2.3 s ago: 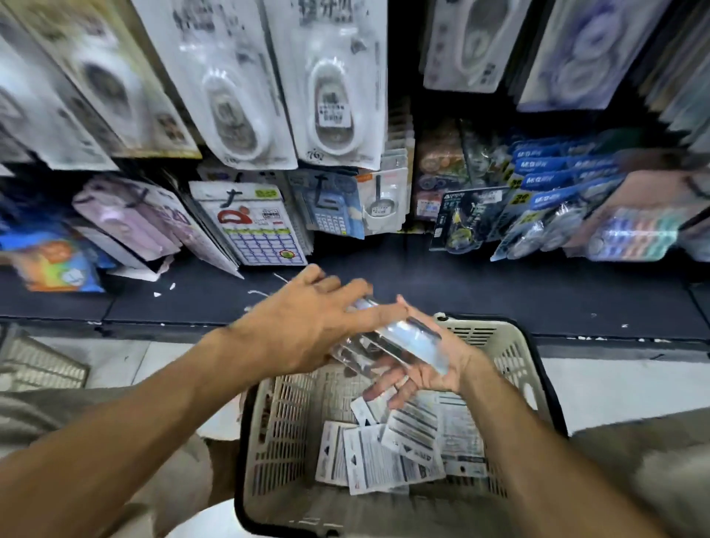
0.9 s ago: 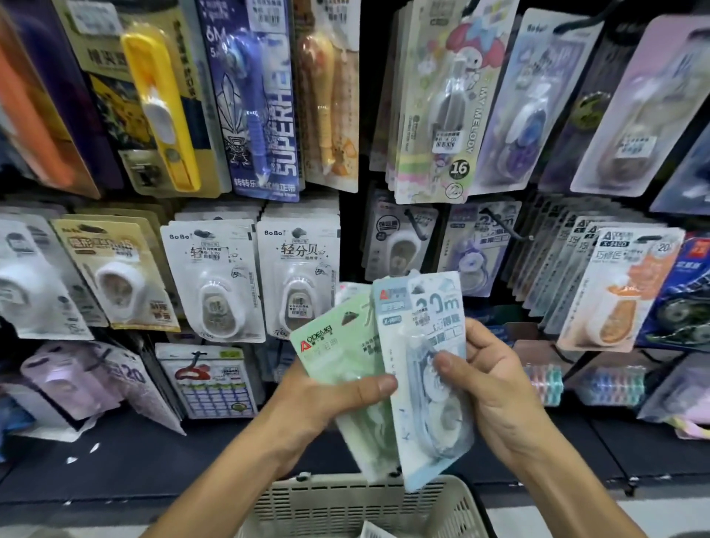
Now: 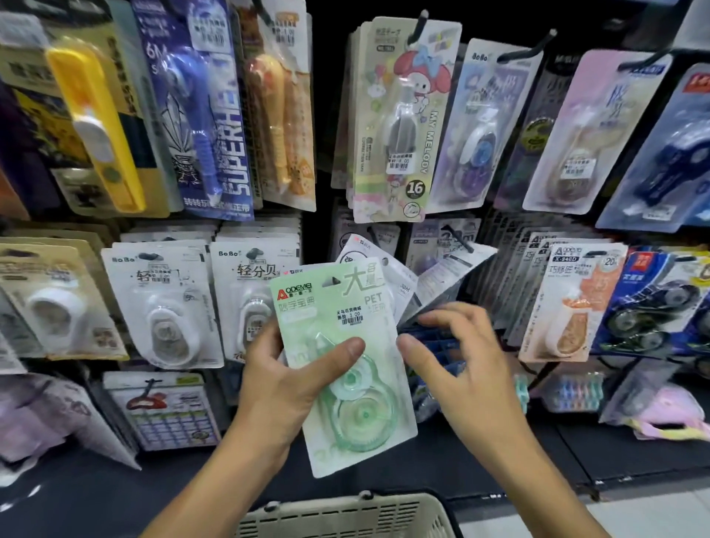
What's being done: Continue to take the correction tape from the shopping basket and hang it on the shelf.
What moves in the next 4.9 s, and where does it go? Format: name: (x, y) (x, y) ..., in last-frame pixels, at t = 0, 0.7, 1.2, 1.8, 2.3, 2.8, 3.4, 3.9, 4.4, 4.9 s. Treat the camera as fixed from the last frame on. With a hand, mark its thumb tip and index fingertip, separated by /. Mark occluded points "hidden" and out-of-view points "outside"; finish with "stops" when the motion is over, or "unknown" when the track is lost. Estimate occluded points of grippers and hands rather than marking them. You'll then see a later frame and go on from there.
green 20m correction tape pack: hidden (452, 316) (481, 335) (451, 279) stops
white correction tape pack: (383, 272) (365, 333) (368, 342) (397, 328) (375, 309) (367, 242) hidden hidden hidden hidden
white correction tape pack: hidden (301, 316) (291, 299) (281, 321) (293, 321) (393, 322) (363, 279) (371, 274) stops
left hand: (361, 365)/(334, 314) (329, 351)/(314, 324) (326, 345)/(313, 313) (292, 323)/(287, 304) (292, 328)/(300, 285) (300, 344)/(293, 290) (297, 357)/(288, 300) (289, 514)/(299, 499) outside outside
right hand: (394, 357)/(400, 339) (460, 330)/(473, 312) (490, 340)/(495, 321) (404, 319)/(409, 280) (387, 313)/(394, 290) (397, 329)/(415, 298) (368, 295)/(381, 266) (353, 516)/(348, 513) outside outside

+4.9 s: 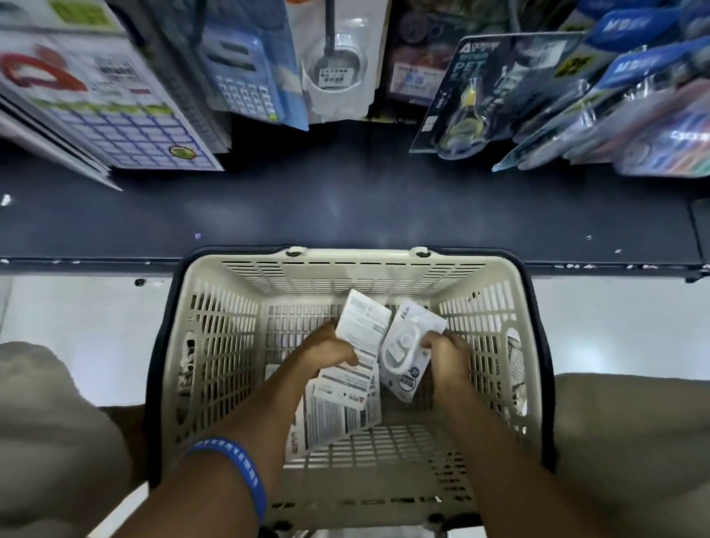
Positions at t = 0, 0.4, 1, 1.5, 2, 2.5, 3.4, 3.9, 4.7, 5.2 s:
white correction tape pack: (409, 349) (390, 359) (297, 394) (243, 381) (233, 445) hidden hidden hidden hidden hidden
purple 30m correction tape pack: hidden hidden (383, 391) (317, 392) (522, 352) hidden hidden hidden hidden hidden
light blue 30m correction tape pack: (333, 416) (315, 434) hidden hidden hidden hidden hidden hidden hidden hidden
pink correction tape pack: (353, 346) (334, 356) (352, 351) (293, 340) (346, 443) hidden hidden hidden hidden hidden
left hand: (353, 367)/(358, 340) (339, 360)/(340, 351) (330, 386)/(326, 352) (275, 374)/(267, 338) (320, 394)/(305, 349) (412, 352)/(426, 274) unknown
right hand: (424, 348)/(420, 337) (400, 345)/(394, 350) (389, 375)/(379, 365) (343, 391)/(346, 382) (508, 274)/(515, 255) unknown

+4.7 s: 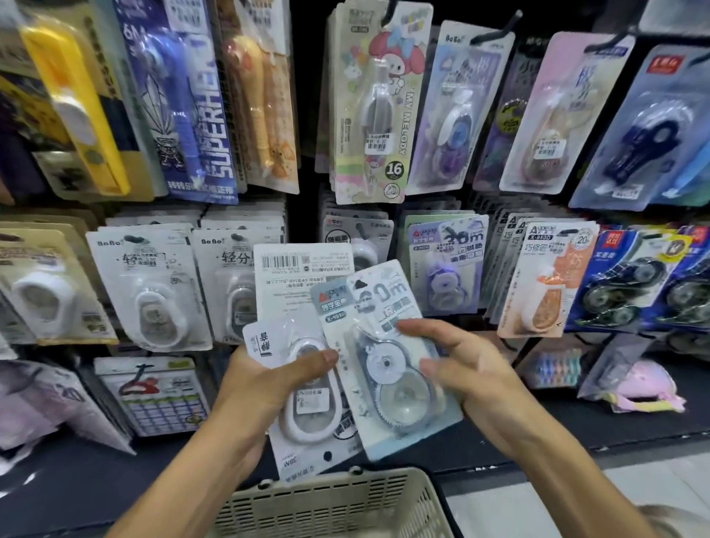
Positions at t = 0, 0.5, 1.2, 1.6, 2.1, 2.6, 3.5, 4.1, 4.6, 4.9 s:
white correction tape pack: (305, 397) (309, 387) (315, 409) (285, 401) (285, 389) (309, 392) (275, 389) (295, 359) (305, 345) (314, 319)
light blue 30m correction tape pack: (388, 361) (470, 297) (443, 260) (443, 260) (443, 260) hidden hidden hidden hidden hidden
pink correction tape pack: (300, 288) (320, 287) (382, 332) (448, 309) (479, 290) (430, 224) stops
purple 30m correction tape pack: hidden hidden (331, 305) (327, 318) (311, 294) (347, 306) (458, 274) (463, 292) (445, 284) (458, 279)
left hand: (343, 371)/(323, 329) (340, 375)/(329, 324) (348, 419)/(342, 359) (326, 398)/(310, 357) (322, 380)/(307, 338) (351, 397)/(339, 345) (302, 346)/(295, 331) (287, 332)/(283, 311) (290, 321)/(285, 296) (293, 309)/(290, 284)
right hand: (420, 350)/(406, 321) (479, 302)/(484, 270) (399, 342)/(389, 332) (526, 276)/(464, 302) (483, 311)/(491, 294) (452, 301)/(461, 284) (472, 303)/(493, 301) (478, 328)/(490, 328) (451, 321)/(462, 327) (456, 329)/(475, 328)

